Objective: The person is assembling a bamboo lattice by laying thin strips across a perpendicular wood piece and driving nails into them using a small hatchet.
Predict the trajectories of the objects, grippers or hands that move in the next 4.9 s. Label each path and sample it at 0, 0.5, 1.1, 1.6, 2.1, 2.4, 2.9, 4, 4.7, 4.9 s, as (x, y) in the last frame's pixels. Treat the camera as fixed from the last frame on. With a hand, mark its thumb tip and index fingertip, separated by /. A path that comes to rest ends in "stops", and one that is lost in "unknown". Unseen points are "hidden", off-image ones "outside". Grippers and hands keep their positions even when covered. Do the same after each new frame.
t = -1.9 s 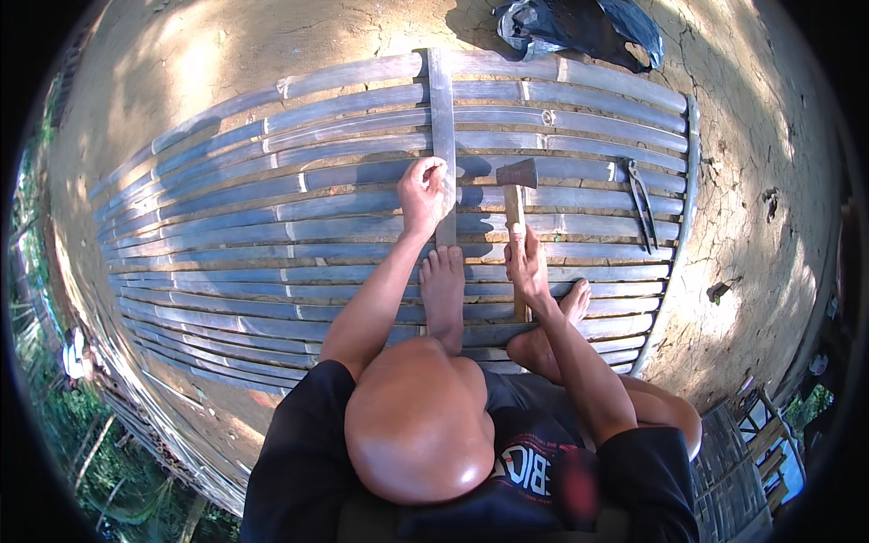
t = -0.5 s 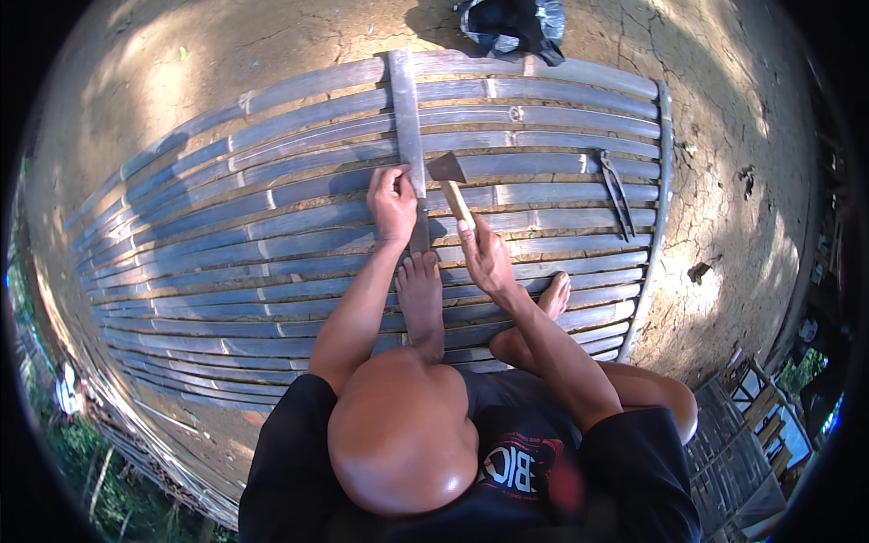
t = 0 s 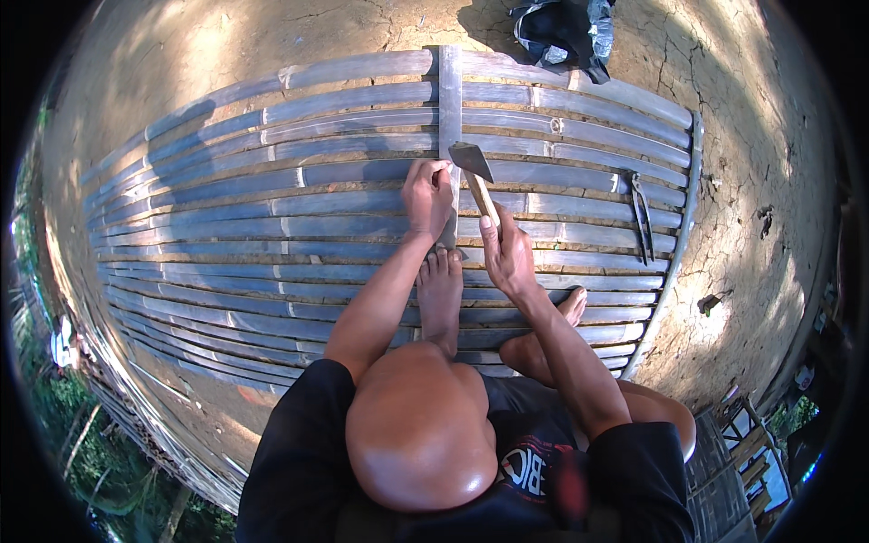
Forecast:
small hatchet with wooden handle: (481, 194) (477, 193) (490, 196) (504, 198) (470, 191) (496, 192) (535, 174) (509, 194) (486, 193) (486, 190)
left hand: (443, 169)/(445, 166) (442, 168)/(442, 166) (450, 200)/(431, 217) (450, 196)/(438, 220) (452, 198)/(439, 221) (450, 200)/(437, 221) (445, 172)/(446, 162) (444, 166)/(443, 155) (439, 163)/(437, 158) (437, 164)/(434, 157)
right hand: (484, 218)/(489, 207) (479, 217)/(489, 214) (496, 221)/(500, 218) (492, 221)/(493, 213) (477, 211)/(486, 214) (490, 212)/(489, 220) (535, 196)/(528, 214) (513, 214)/(511, 229) (489, 215)/(493, 227) (490, 214)/(493, 226)

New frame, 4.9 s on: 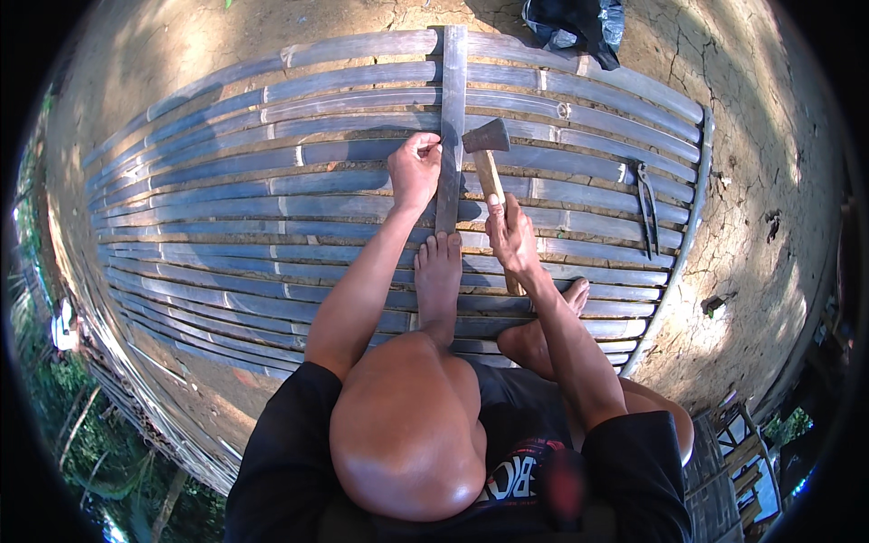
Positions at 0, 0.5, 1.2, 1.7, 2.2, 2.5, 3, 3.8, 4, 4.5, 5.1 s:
small hatchet with wooden handle: (489, 174) (494, 175) (484, 167) (478, 168) (479, 166) (473, 168) (470, 165) (491, 132) (488, 136) (491, 140) (494, 144)
left hand: (439, 146)/(437, 139) (439, 143)/(438, 140) (440, 142)/(438, 141) (442, 143)/(435, 144) (437, 147)/(437, 147) (437, 147)/(437, 146) (439, 146)/(436, 145) (451, 155)/(450, 152) (453, 159)/(452, 157) (455, 162)/(464, 166) (455, 167)/(456, 158)
right hand: (492, 198)/(494, 211) (493, 207)/(500, 192) (489, 197)/(495, 181) (486, 200)/(493, 183) (484, 200)/(492, 177) (483, 201)/(491, 177) (482, 198)/(490, 175) (473, 155)/(477, 169) (471, 163)/(473, 176) (470, 166)/(466, 175) (473, 169)/(473, 183)

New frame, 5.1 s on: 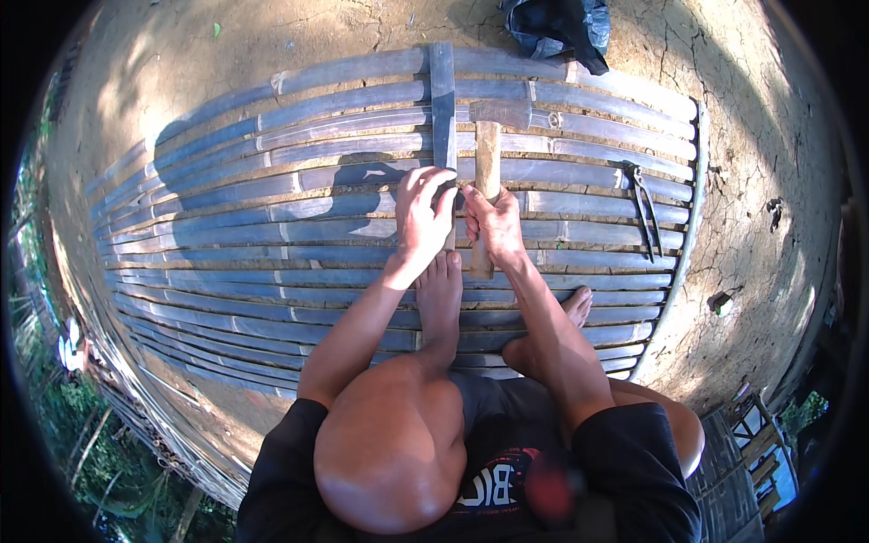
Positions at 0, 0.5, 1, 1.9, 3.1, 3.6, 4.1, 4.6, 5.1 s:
small hatchet with wooden handle: (487, 160) (494, 166) (512, 176) (504, 180) (476, 188) (469, 195) (488, 184) (469, 190) (488, 181)
left hand: (449, 186)/(449, 177) (444, 178)/(447, 172) (435, 162)/(433, 157) (437, 166)/(436, 159) (444, 170)/(442, 170) (443, 168)/(442, 168) (448, 207)/(435, 217) stops
right hand: (468, 187)/(468, 201) (480, 193)/(484, 209) (497, 204)/(499, 222) (493, 209)/(499, 224) (483, 219)/(497, 220) (477, 227)/(492, 226) (485, 223)/(495, 222) (478, 222)/(491, 219) (482, 217)/(493, 217)

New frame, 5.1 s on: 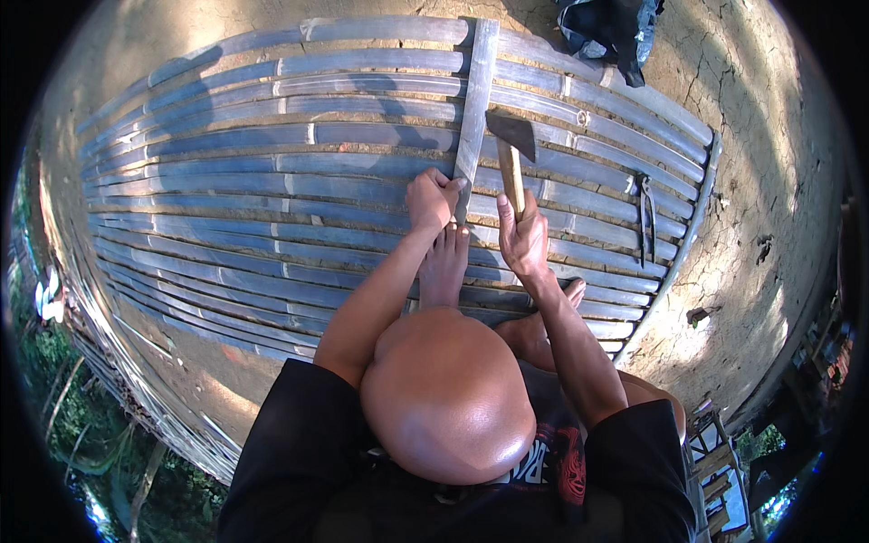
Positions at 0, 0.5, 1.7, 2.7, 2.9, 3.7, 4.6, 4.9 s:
small hatchet with wooden handle: (511, 163) (505, 177) (521, 167) (532, 170) (490, 167) (505, 180) (612, 267) (621, 268)
left hand: (463, 179)/(447, 189) (460, 180)/(445, 189) (461, 178)/(445, 188) (464, 177)/(450, 186) (462, 181)/(447, 190) (462, 179)/(448, 188) (423, 142)/(420, 123) (430, 154)/(423, 131)
right hand: (500, 197)/(509, 199) (491, 206)/(502, 201) (500, 203)/(509, 200) (505, 201)/(512, 201) (490, 202)/(502, 204) (489, 204)/(501, 202) (619, 286)/(632, 277) (627, 291)/(640, 277)

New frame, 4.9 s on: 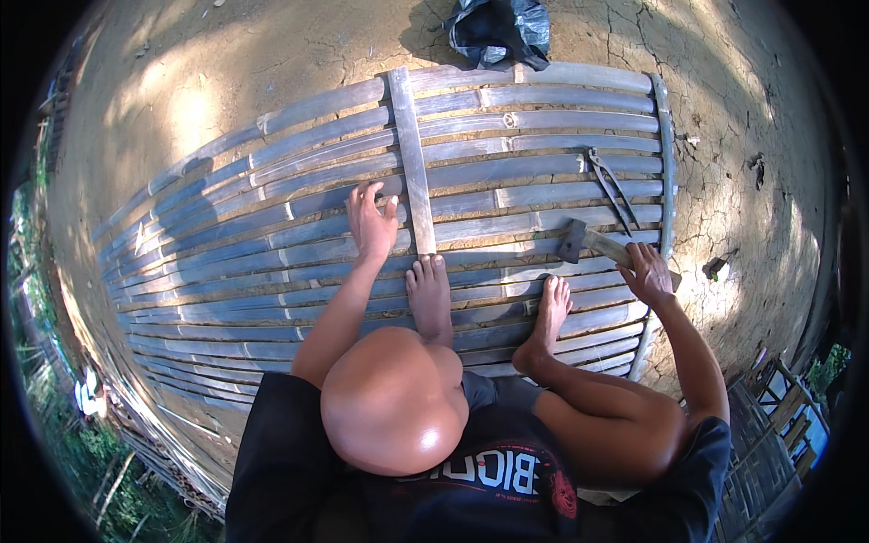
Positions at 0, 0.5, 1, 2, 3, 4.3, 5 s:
black plastic bag of nails: (498, 31) (498, 31) (516, 22) (521, 24) (529, 39) stops
left hand: (391, 202)/(378, 184) (434, 259)/(432, 240) (393, 300)/(389, 288) (385, 326)/(382, 319) (445, 343)/(446, 332) (366, 217)/(369, 208) (367, 224)/(366, 216)
right hand: (621, 267)/(629, 249) (596, 203)/(598, 197) (533, 28)/(536, 17) (505, 17)/(505, 12) (499, 294)/(496, 296) (464, 212)/(459, 187) (512, 216)/(520, 186)

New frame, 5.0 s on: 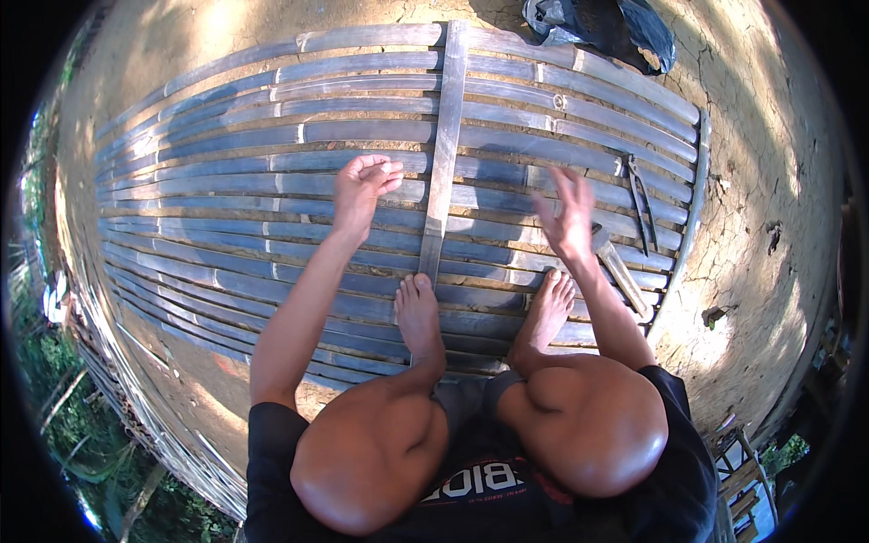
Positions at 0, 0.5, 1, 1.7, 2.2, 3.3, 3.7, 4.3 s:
small hatchet with wooden handle: (614, 266) (605, 259) (525, 213) (522, 195) (512, 194) (521, 201) (514, 197) (492, 185)
left hand: (385, 163)/(386, 157) (423, 149)/(427, 142) (431, 164)/(430, 156) stops
right hand: (540, 200)/(556, 170) (603, 281)/(615, 263) (531, 237)/(534, 238) (526, 220)/(530, 218) (516, 218)/(522, 218) (527, 229)/(532, 233) (522, 227)/(524, 207) (506, 224)/(508, 194)

